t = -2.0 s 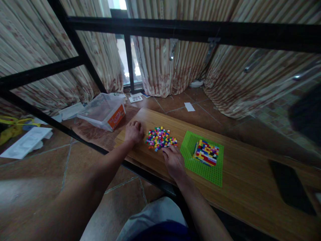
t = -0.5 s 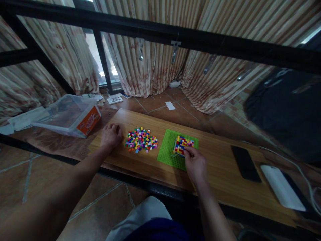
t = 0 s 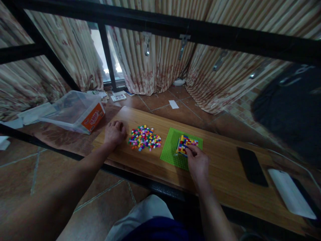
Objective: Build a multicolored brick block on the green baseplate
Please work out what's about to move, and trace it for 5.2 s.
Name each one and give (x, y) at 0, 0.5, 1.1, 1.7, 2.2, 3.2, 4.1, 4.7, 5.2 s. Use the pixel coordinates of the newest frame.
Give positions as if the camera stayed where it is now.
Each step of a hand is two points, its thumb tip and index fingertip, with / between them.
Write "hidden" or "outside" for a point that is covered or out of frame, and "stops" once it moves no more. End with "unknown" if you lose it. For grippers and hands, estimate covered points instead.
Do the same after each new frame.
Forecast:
small toy brick: hidden hidden hidden hidden hidden (165, 158) (192, 149) stops
right hand: (187, 148)/(185, 146) (188, 148)/(186, 147) (188, 147)/(187, 148) (183, 150)/(181, 149) (150, 150)/(151, 153) (166, 159)/(163, 159) (193, 151)/(192, 150) (191, 148)/(191, 146) (192, 147)/(192, 148)

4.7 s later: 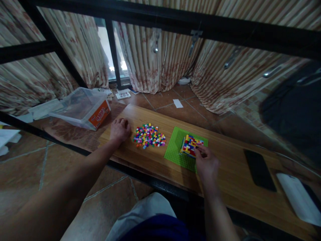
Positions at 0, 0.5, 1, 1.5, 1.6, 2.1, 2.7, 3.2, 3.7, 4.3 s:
small pale toy brick: hidden hidden hidden hidden hidden hidden hidden (175, 151) (203, 150) (199, 145)
right hand: (197, 148)/(196, 146) (197, 147)/(196, 148) (198, 146)/(197, 148) (197, 146)/(197, 148) (197, 145)/(197, 148) (173, 149)/(171, 147) (146, 148)/(143, 150) (176, 155)/(172, 153) (205, 151)/(200, 151) (200, 149)/(198, 146)

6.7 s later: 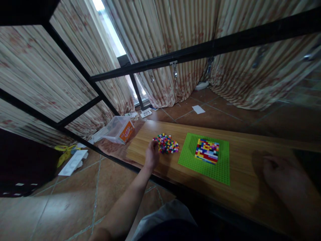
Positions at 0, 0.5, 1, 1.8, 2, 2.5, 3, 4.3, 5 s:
left hand: (157, 145)/(159, 144) (160, 144)/(162, 143) (164, 143)/(167, 142) (213, 151)/(216, 153) (215, 152)/(217, 154) (213, 151)/(215, 154) (213, 154)/(213, 154) (176, 151)/(178, 151) (193, 153)/(196, 153)

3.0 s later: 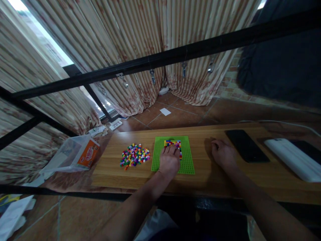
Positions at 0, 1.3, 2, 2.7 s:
small purple toy brick: hidden hidden (164, 157) (177, 152)
left hand: (178, 153)/(179, 153) (148, 160)/(150, 160) (162, 158)/(164, 158) (180, 152)/(182, 152)

